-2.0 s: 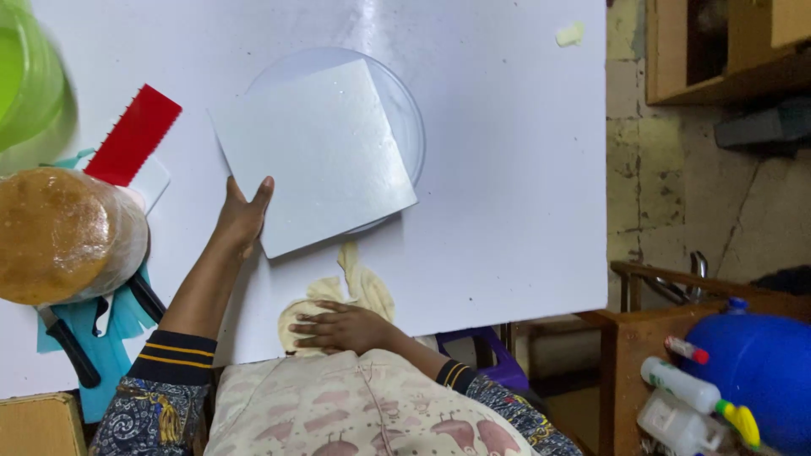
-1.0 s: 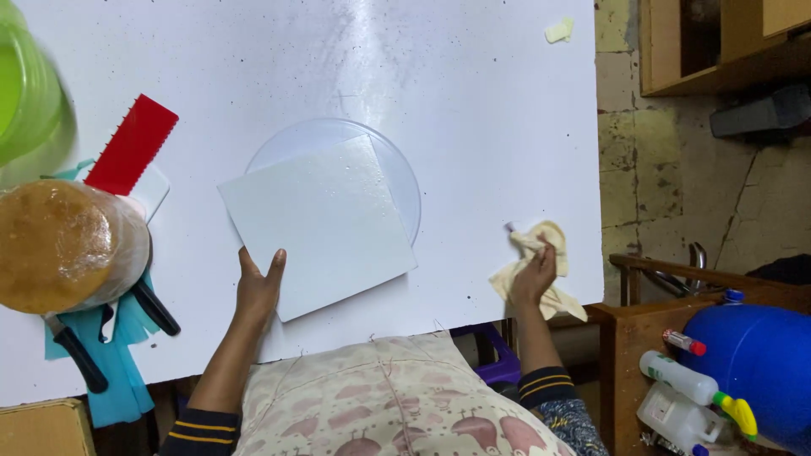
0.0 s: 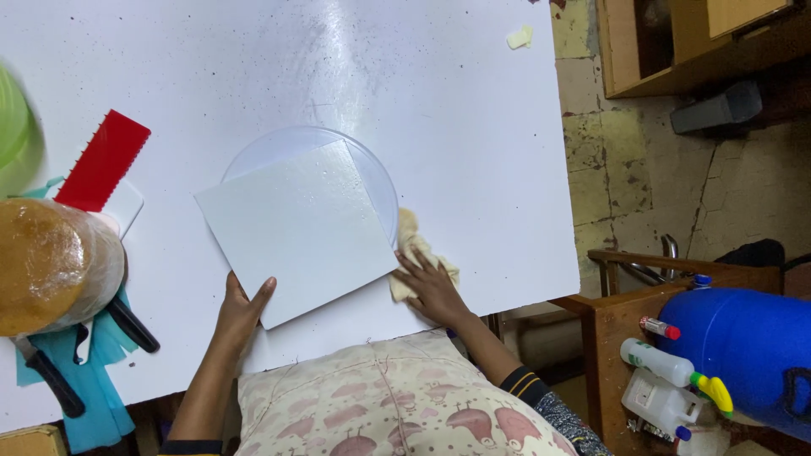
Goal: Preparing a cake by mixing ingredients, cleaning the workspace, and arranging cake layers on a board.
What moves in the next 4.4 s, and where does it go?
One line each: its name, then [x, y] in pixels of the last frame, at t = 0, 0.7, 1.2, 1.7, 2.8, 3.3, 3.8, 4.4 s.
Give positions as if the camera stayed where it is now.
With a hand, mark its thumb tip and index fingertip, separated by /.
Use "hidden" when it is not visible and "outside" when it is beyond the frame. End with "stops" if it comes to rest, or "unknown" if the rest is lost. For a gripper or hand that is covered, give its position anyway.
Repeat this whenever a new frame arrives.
cream cleaning cloth: [417, 260] [274, 266] [235, 209] [348, 219] [527, 274] [500, 268] [470, 196] [471, 177]
square white cake board: [299, 232] [313, 210] [314, 219] [311, 217] stops
left hand: [270, 268]/[239, 264] [282, 261]/[254, 263] [277, 268]/[258, 261] [278, 268]/[272, 256] [264, 306]/[258, 307] [491, 328]/[494, 300] [477, 223]/[464, 204] [484, 191]/[465, 195]
right hand: [413, 289]/[400, 257] [290, 289]/[270, 249] [254, 235]/[228, 188] [347, 247]/[337, 209] [519, 283]/[530, 258] [507, 289]/[502, 260] [545, 234]/[532, 221] [560, 207]/[548, 203]

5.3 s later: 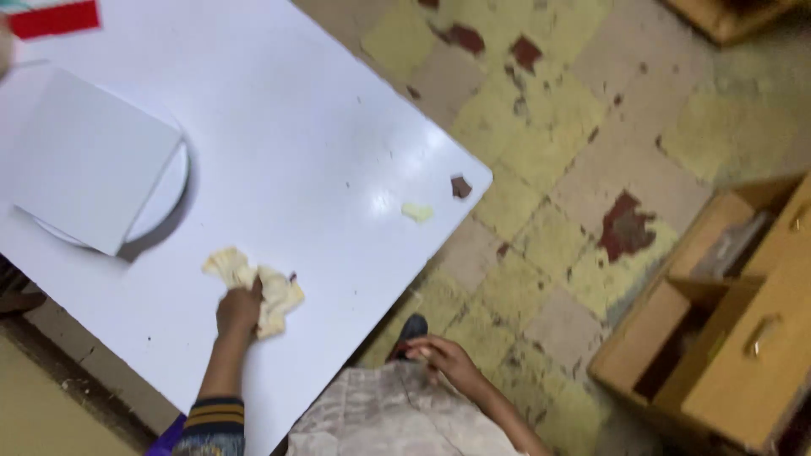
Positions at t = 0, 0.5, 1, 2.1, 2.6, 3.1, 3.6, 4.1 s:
cream cleaning cloth: [260, 289] [304, 201] outside outside hidden hidden hidden hidden
left hand: [254, 262]/[250, 295] [345, 241]/[331, 211] [285, 39]/[268, 20] [343, 101]/[323, 108] outside outside outside outside
right hand: [419, 347]/[404, 343] [532, 293]/[518, 290] [601, 230]/[590, 229] outside unknown

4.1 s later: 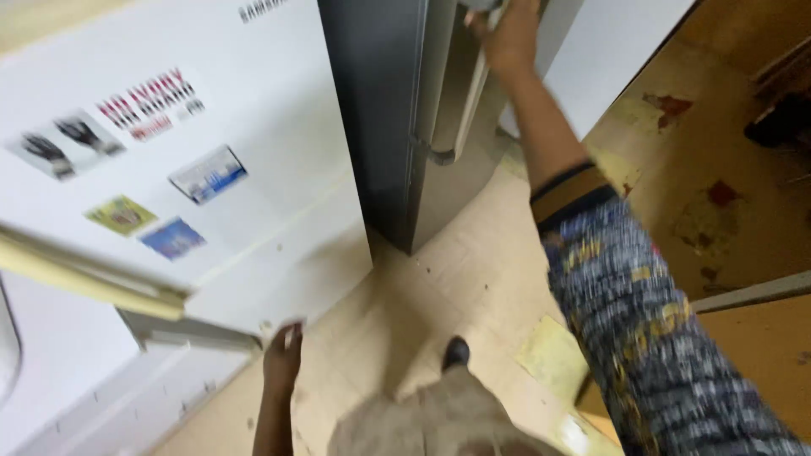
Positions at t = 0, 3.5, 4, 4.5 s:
left hand: [298, 335]/[302, 329] outside outside unknown
right hand: [468, 19]/outside outside outside unknown

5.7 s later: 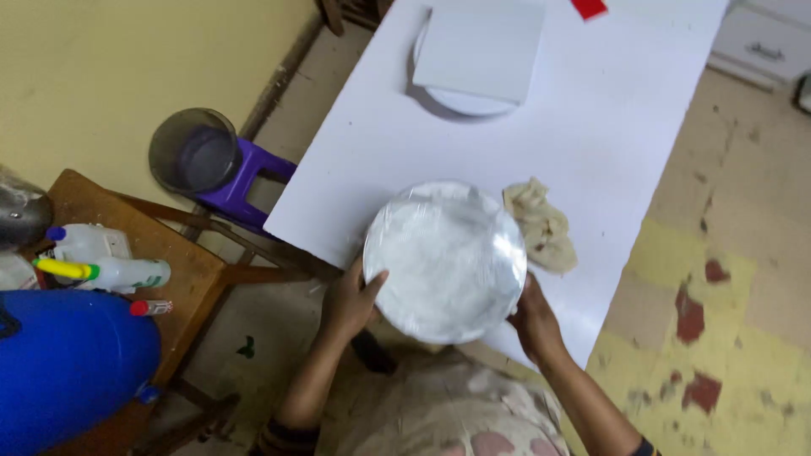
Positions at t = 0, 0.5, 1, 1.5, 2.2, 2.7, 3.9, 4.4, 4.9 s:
metal bowl of white frosting: [445, 262] [417, 196] [403, 204] [379, 170] stops
clear plastic bowl cover: [445, 262] [425, 207] [407, 221] [391, 216] [420, 243] [397, 252] [472, 300] [420, 306] [439, 220]
left hand: [385, 279]/[374, 263] [363, 175]/[363, 146] [337, 129]/[340, 140] [319, 127]/[316, 135] [295, 154]/[302, 167] [284, 127]/[298, 142] [373, 30]/[371, 53] [434, 6]/[436, 23] outside
right hand: [523, 282]/[503, 263] [456, 257]/[447, 258] [413, 278]/[423, 269] [377, 250]/[400, 258] [382, 263]/[393, 266] [350, 249]/[360, 270] [504, 298]/[519, 302] [339, 345]/[330, 339] [327, 141]/[327, 142]

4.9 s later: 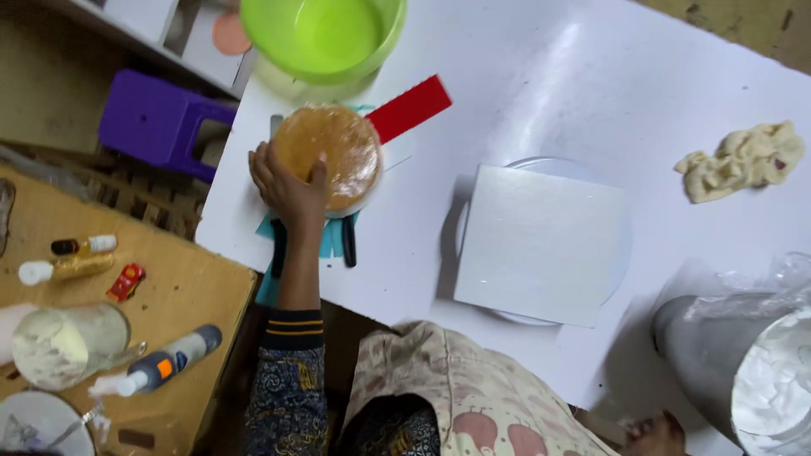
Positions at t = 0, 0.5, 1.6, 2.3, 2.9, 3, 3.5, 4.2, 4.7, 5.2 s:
round golden cake in cling film: [326, 158] [343, 159] [360, 164] [530, 290] [563, 272] [563, 273] [547, 262] [551, 272] stops
left hand: [325, 174]/[286, 145] [344, 247]/[333, 240] [324, 127]/[313, 110] [497, 258]/[502, 257] [572, 280]/[555, 261] [563, 266]/[553, 259] [555, 238]/[546, 242] [560, 250]/[551, 255] [547, 230]/[551, 225] [512, 197]/[518, 210]
right hand: [651, 415]/[650, 415] [406, 260]/[398, 250] [370, 201]/[380, 179] [563, 324]/[589, 282] [613, 307]/[637, 284] [614, 308]/[643, 284] [547, 276]/[565, 234] [592, 244]/[582, 219] [599, 236]/[600, 227] [615, 220]/[604, 222]

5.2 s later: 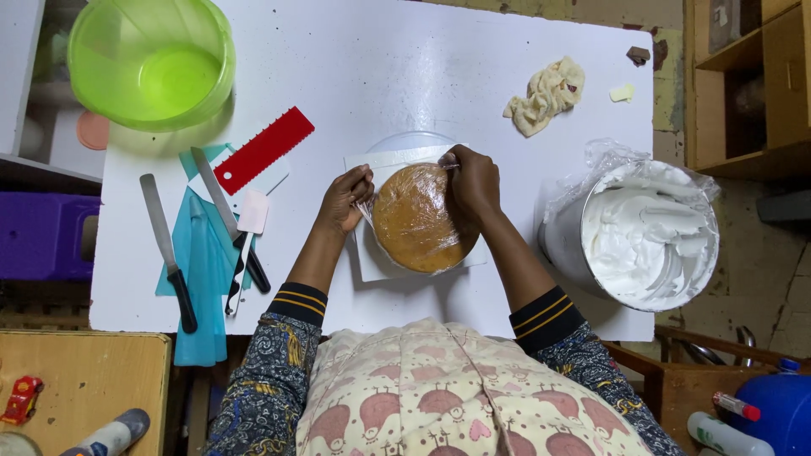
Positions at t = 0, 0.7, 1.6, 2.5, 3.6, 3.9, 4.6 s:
left hand: [367, 167]/[378, 177] [347, 187]/[336, 177] [425, 235]/[420, 233] [428, 261]/[425, 255] [426, 253]/[418, 267] [424, 252]/[409, 273] [329, 271]/[326, 283]
right hand: [452, 158]/[447, 162] [475, 170]/[464, 155] [431, 243]/[429, 229] [443, 260]/[448, 252] [440, 260]/[447, 250] [443, 259]/[444, 251] [499, 263]/[497, 254]

